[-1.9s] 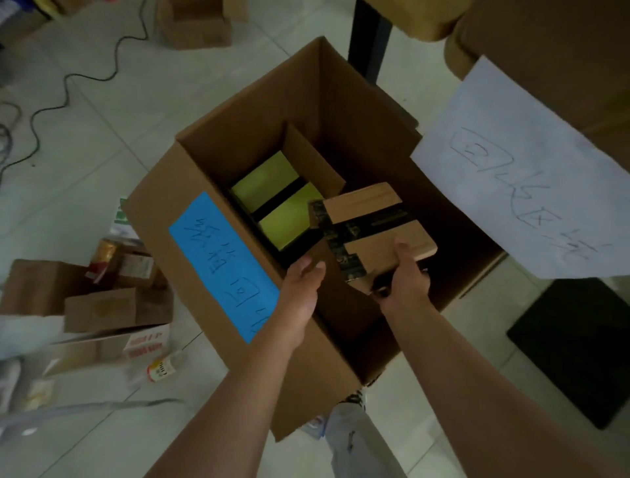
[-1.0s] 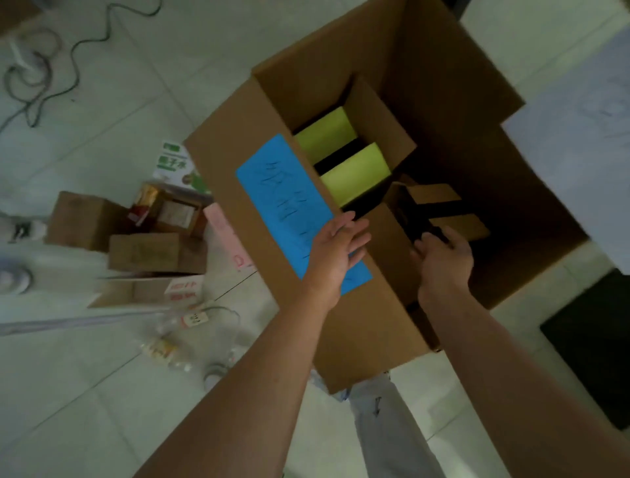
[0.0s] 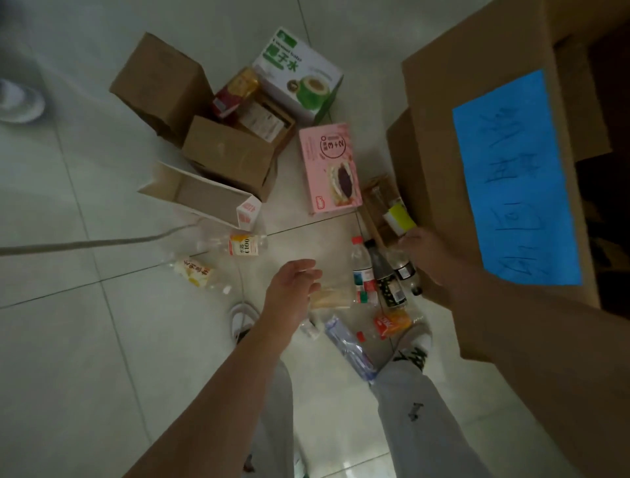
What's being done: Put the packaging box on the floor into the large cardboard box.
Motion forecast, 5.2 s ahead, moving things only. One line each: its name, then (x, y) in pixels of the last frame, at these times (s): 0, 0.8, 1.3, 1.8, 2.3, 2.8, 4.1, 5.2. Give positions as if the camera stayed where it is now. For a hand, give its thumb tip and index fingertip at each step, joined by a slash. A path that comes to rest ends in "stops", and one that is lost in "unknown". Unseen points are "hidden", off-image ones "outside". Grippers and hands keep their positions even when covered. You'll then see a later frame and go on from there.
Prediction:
long plain brown open box: (382, 209) (383, 207) (367, 207) (341, 170) outside (608, 254) (601, 256) (601, 256)
left hand: (310, 276)/(316, 265) (329, 246)/(334, 241) (338, 228)/(321, 216) (300, 139)/(311, 170) (612, 150)/(550, 132) (585, 246)/(565, 187) (327, 225)/(335, 222) (172, 258)/(180, 251)
right hand: (400, 240)/(400, 239) (383, 236)/(387, 236) (381, 253)/(378, 243) (388, 241)/(373, 220) outside (621, 300)/(601, 299) (542, 274)/(583, 251) (213, 217)/(219, 195)

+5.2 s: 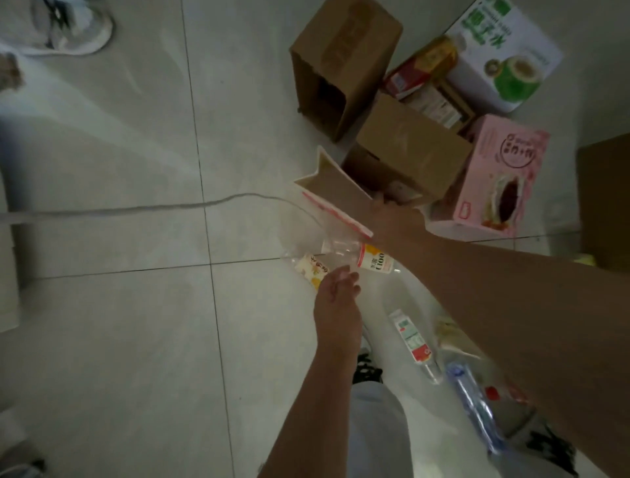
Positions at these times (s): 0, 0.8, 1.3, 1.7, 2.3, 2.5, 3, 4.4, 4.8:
white and red paper bag: (337, 194) outside hidden hidden outside stops
pink snack box: (500, 175) (500, 175) (500, 175) (500, 175) (500, 175) (500, 175) (500, 175) (499, 174) (580, 170)
left hand: (348, 279)/(352, 269) (576, 347)/(579, 328) outside outside outside outside outside (465, 218)/(448, 211) (540, 226)/(522, 222)
right hand: (373, 225)/(382, 198) outside unknown

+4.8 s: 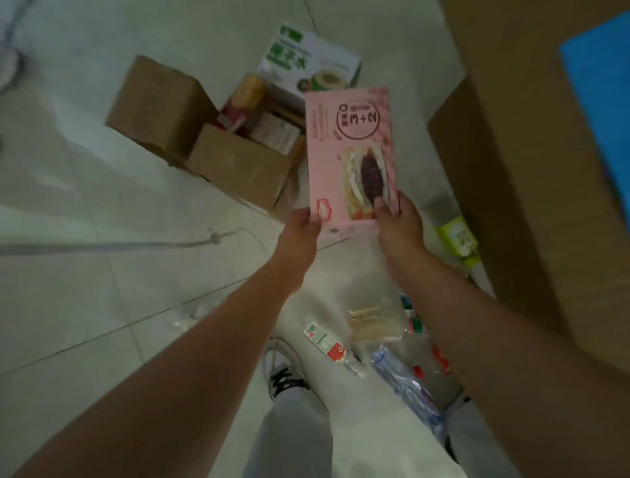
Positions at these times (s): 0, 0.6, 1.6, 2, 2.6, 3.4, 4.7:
pink snack box: (351, 160) hidden outside outside outside hidden hidden
brown box with torn white label: (243, 169) (243, 169) (243, 169) (243, 169) (243, 169) (243, 169) (291, 159)

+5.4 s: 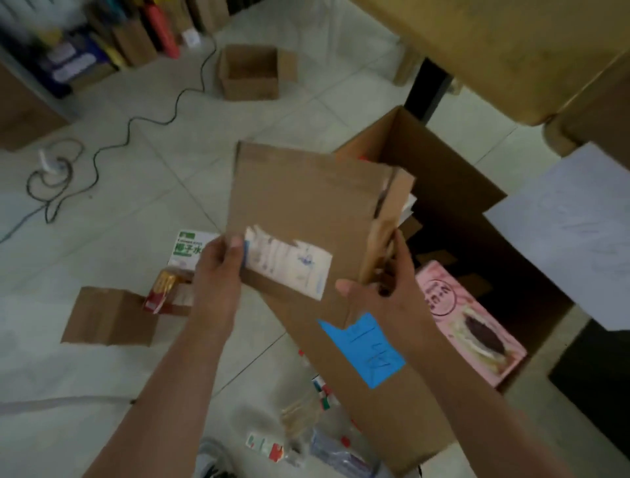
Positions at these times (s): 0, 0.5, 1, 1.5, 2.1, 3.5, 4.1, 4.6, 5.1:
brown box with torn white label: (315, 229) (376, 209) (354, 213) (344, 215) stops
open brown box with red sticker: (110, 316) (110, 316) (110, 316) (110, 316) (110, 316) (110, 316) (95, 319) (51, 242) (169, 107)
left hand: (237, 238)/(246, 237) (339, 262)/(320, 236) (298, 280)/(293, 261) (232, 413)/(237, 392) (222, 408)/(225, 390) (51, 363)/(53, 366) (69, 329)/(70, 328) (14, 266)/(17, 259) (76, 113)/(91, 115)
right hand: (339, 287)/(392, 225) (394, 224)/(416, 232) (361, 252)/(365, 237) (273, 378)/(265, 372) (294, 350)/(299, 343) (84, 299)/(85, 304) (92, 304)/(112, 281) (72, 250)/(59, 212) (190, 102)/(167, 74)

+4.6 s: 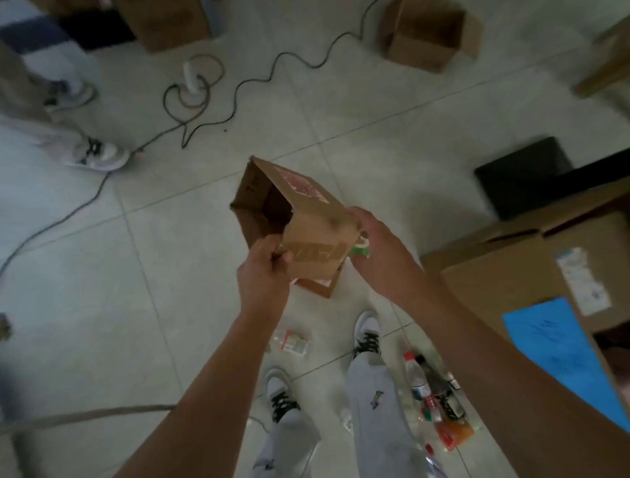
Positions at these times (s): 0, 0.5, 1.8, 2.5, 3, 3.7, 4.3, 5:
open brown box with red sticker: (295, 222) (566, 145) outside outside hidden hidden hidden outside
white and green coconut water box: (360, 246) (360, 246) (360, 246) (360, 246) (360, 246) (340, 233) (349, 266) (385, 230)
bottle with red and gold label: (300, 261) (300, 261) (300, 261) (300, 261) (300, 261) (307, 251) (294, 352) (294, 352)
left hand: (288, 252)/(290, 244) (535, 148)/(545, 153) (554, 302)/(573, 265) (585, 239)/(613, 239) (396, 292)/(408, 283) (301, 247)/(299, 242) (321, 264)/(317, 266) (354, 209)/(337, 219)
right hand: (351, 253)/(346, 207) outside outside outside (436, 289)/(429, 279) (355, 244)/(364, 247) (361, 266)/(365, 269) (434, 264)/(457, 252)

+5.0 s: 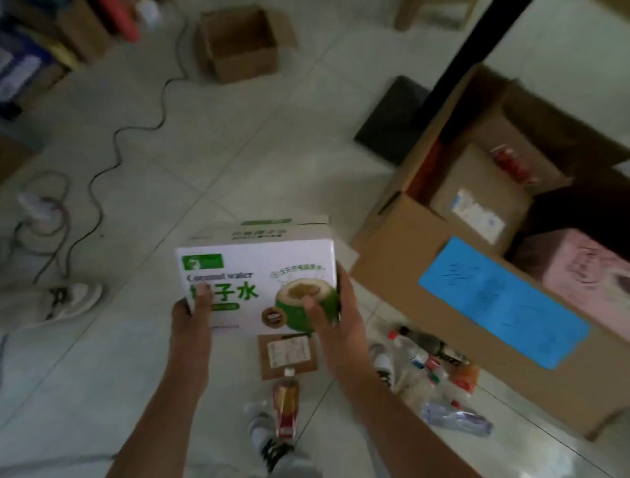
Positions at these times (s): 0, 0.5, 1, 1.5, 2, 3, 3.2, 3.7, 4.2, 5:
white and green coconut water box: (258, 279) (623, 179) outside outside outside stops
orange-brown box with shipping label: (288, 353) (288, 353) (288, 353) (288, 353) (288, 353) (288, 353) (288, 353) (290, 348) (271, 313) (554, 212)
left hand: (208, 283)/(212, 291) (559, 157)/(529, 164) outside (612, 215)/(594, 203) (608, 206)/(592, 198) (227, 444)/(232, 425) (234, 406)/(239, 393) (259, 347)/(265, 353) (221, 323)/(246, 326) (585, 189)/(591, 162)
right hand: (306, 296)/(329, 263) outside outside outside outside (300, 406)/(306, 397) (304, 381)/(308, 386) (296, 332)/(302, 342) (285, 308)/(286, 306) outside

